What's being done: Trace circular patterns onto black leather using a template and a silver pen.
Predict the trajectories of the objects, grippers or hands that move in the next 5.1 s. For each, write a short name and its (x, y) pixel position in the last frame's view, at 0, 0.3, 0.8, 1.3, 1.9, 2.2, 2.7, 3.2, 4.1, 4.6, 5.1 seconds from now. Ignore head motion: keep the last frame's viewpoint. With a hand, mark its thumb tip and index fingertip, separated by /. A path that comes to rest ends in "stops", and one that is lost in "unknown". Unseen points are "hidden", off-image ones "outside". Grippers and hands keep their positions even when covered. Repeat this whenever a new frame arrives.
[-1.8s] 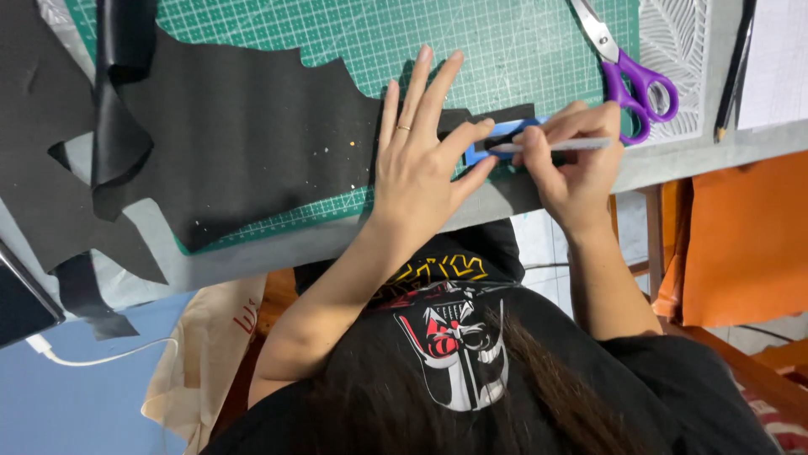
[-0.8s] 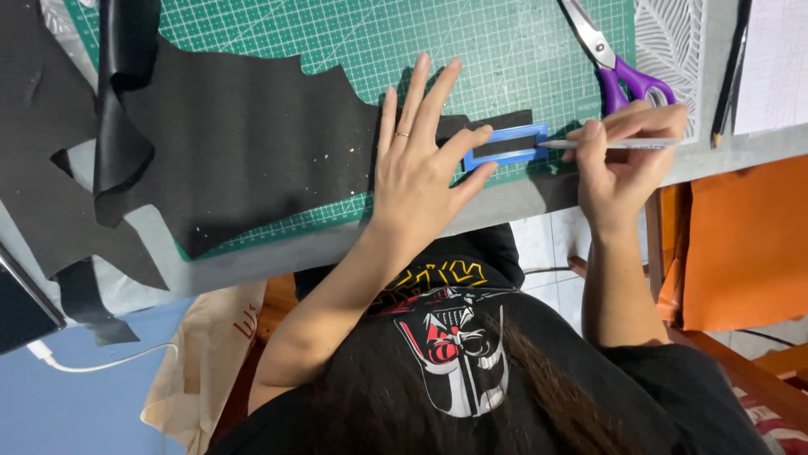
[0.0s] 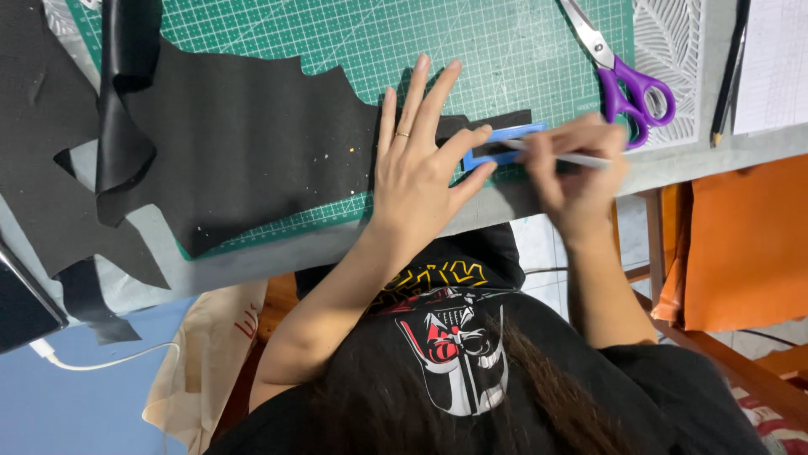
blue rectangular template: (505, 147) (499, 139) (481, 123) (311, 127) (451, 155) (451, 155) (450, 151) (447, 147) (446, 157) stops
silver pen: (559, 154) (533, 158) (734, 156) (748, 146) (552, 138) (554, 128) stops
left hand: (494, 164)/(486, 142) (492, 166)/(486, 140) (465, 140)/(459, 103) (307, 157)/(273, 123) (439, 177)/(428, 142) (437, 179)/(428, 142) (436, 176)/(425, 132) (440, 180)/(415, 114) (432, 180)/(419, 145) stops
right hand: (534, 133)/(565, 142) (506, 144)/(535, 148) (747, 139)/(776, 118) (763, 153)/(773, 133) (483, 155)/(495, 118) (482, 164)/(491, 121) (481, 168)/(488, 122) (476, 167)/(490, 124) (479, 169)/(482, 127) stops

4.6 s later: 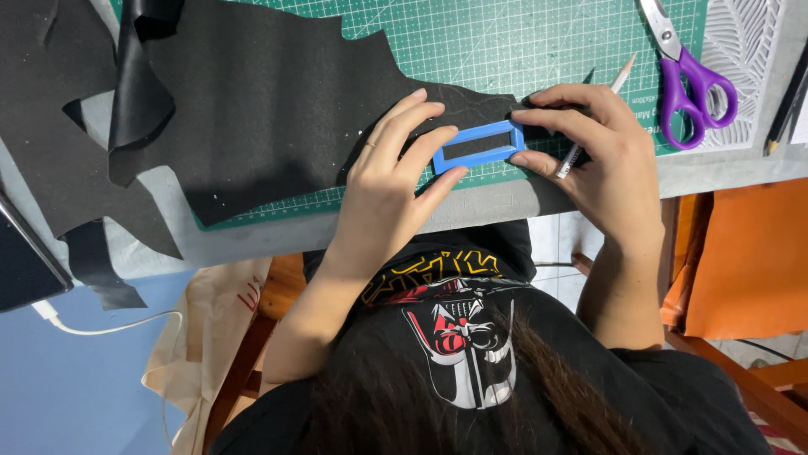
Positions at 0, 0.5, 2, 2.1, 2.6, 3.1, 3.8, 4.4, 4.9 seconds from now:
silver pen: (596, 118) (597, 118) (574, 151) (572, 152) (569, 154) (554, 155) (511, 163) (513, 160) (514, 153)
left hand: (460, 171)/(454, 133) (460, 170)/(454, 132) (476, 163)/(468, 137) (478, 162)/(469, 137) (482, 163)/(469, 137) (479, 166)/(469, 139) (477, 170)/(471, 134) stops
right hand: (511, 162)/(520, 116) (511, 163)/(520, 116) (536, 132)/(584, 134) (534, 131)/(581, 135) (530, 129)/(571, 135) (513, 141)/(552, 137) (473, 161)/(507, 157) (475, 155)/(511, 153) (478, 148)/(517, 146)

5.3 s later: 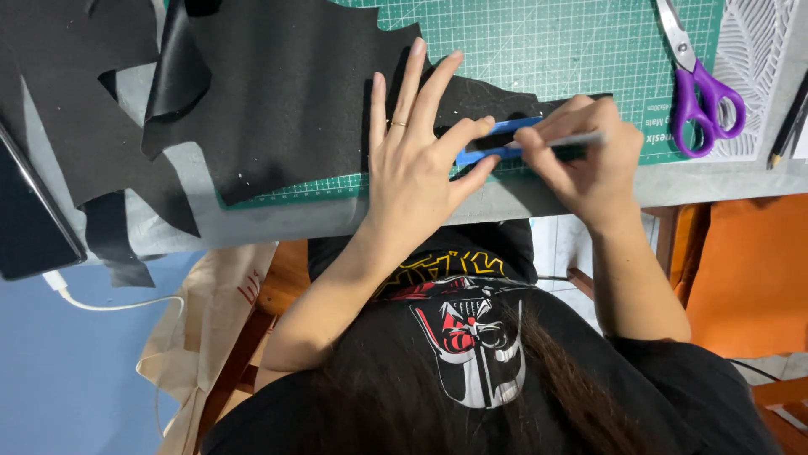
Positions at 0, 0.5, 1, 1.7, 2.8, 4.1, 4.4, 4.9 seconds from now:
blue rectangular template: (497, 140) (498, 142) (500, 141) (501, 141) (502, 139) (498, 140) (500, 140) (368, 157)
silver pen: (555, 142) (573, 145) (585, 141) (581, 155) (573, 152) (551, 155) (645, 169) (706, 207)
left hand: (494, 157)/(489, 131) (495, 156)/(486, 135) (495, 159)/(487, 132) (498, 156)/(488, 132) (498, 159)/(489, 134) (493, 159)/(489, 133) (498, 160)/(491, 131) (366, 193)/(340, 142)
right hand: (520, 130)/(559, 134) (540, 126)/(570, 126) (554, 116)/(581, 127) (555, 126)/(583, 134) (542, 129)/(568, 130) (517, 135)/(541, 132) (620, 123)/(662, 131) (722, 173)/(745, 176)

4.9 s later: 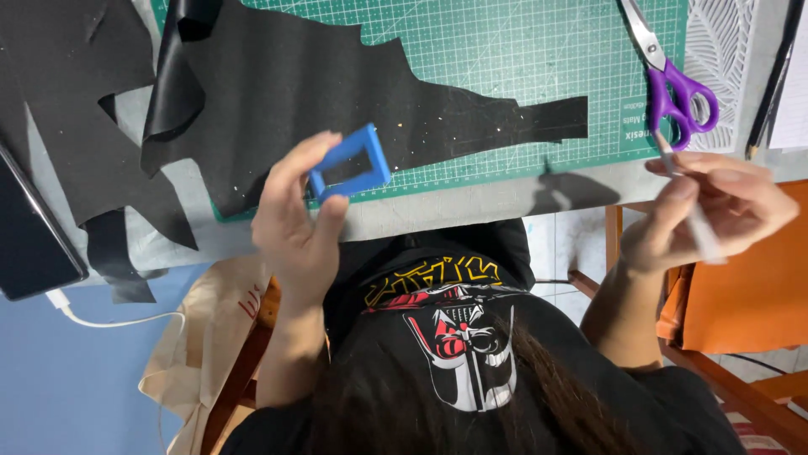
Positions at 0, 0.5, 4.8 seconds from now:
blue rectangular template: (350, 164) (461, 242) hidden
silver pen: (687, 198) (555, 227) outside
black leather piece: (303, 111) (303, 111) (392, 123)
left hand: (349, 198)/(324, 152) (453, 256)/(448, 220) (434, 206)/(427, 186)
right hand: (699, 164)/(722, 165) (487, 251)/(490, 215) (749, 89)/(793, 57)

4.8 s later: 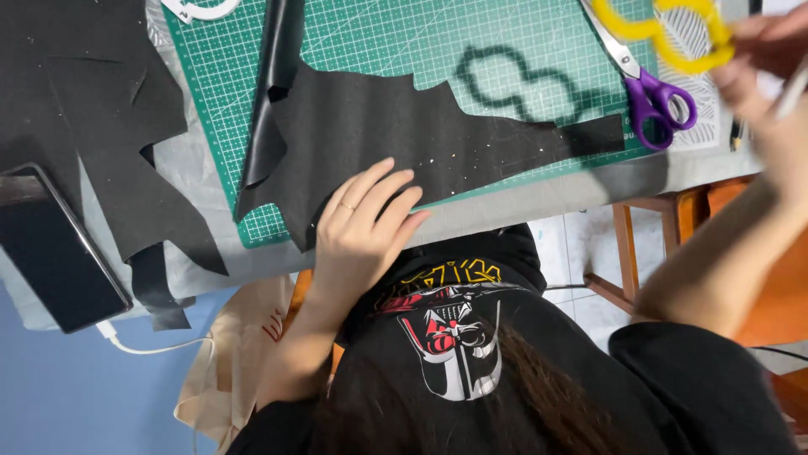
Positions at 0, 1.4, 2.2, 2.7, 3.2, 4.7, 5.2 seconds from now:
silver pen: (788, 94) (574, 118) stops
yellow double-circle template: (659, 23) (461, 104) stops
black leather piece: (379, 139) (413, 156) stops
left hand: (424, 210)/(415, 191) (419, 134)/(402, 66) (426, 123)/(415, 68) (428, 128)/(415, 73) (427, 127)/(417, 75) (431, 127)/(419, 72) (429, 121)/(417, 63)
right hand: (718, 69)/(752, 33) (516, 130)/(559, 97) (508, 132)/(547, 96) (507, 136)/(545, 100) (510, 141)/(545, 87) (513, 136)/(553, 96) (511, 137)/(550, 98)

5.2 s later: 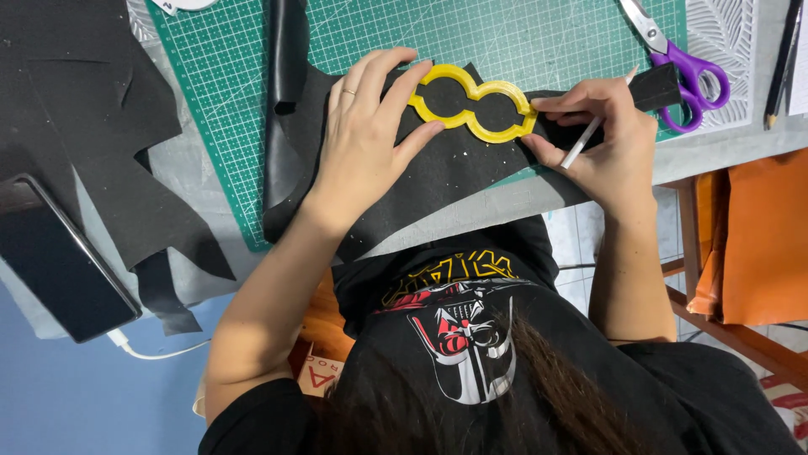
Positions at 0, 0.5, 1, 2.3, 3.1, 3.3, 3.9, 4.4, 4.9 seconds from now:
silver pen: (597, 120) (597, 120) (596, 120) (615, 124) (491, 83) (484, 85) (482, 90) (485, 82) (489, 85)
yellow double-circle template: (472, 105) (472, 106) (470, 107) (474, 107) (469, 104) (462, 103) stops
left hand: (439, 126)/(427, 66) (441, 125)/(429, 71) (438, 131)/(426, 70) (444, 127)/(450, 71) (457, 121)/(457, 73) (455, 121)/(456, 73) (458, 121)/(456, 74) (458, 121)/(455, 73) (461, 118)/(461, 68)
right hand: (527, 141)/(570, 101) (525, 142)/(571, 101) (526, 142)/(566, 102) (626, 95)/(584, 90) (453, 75)/(484, 74) (448, 76)/(479, 78) (445, 85)/(474, 85) (447, 79)/(476, 76) (452, 81)/(482, 79)

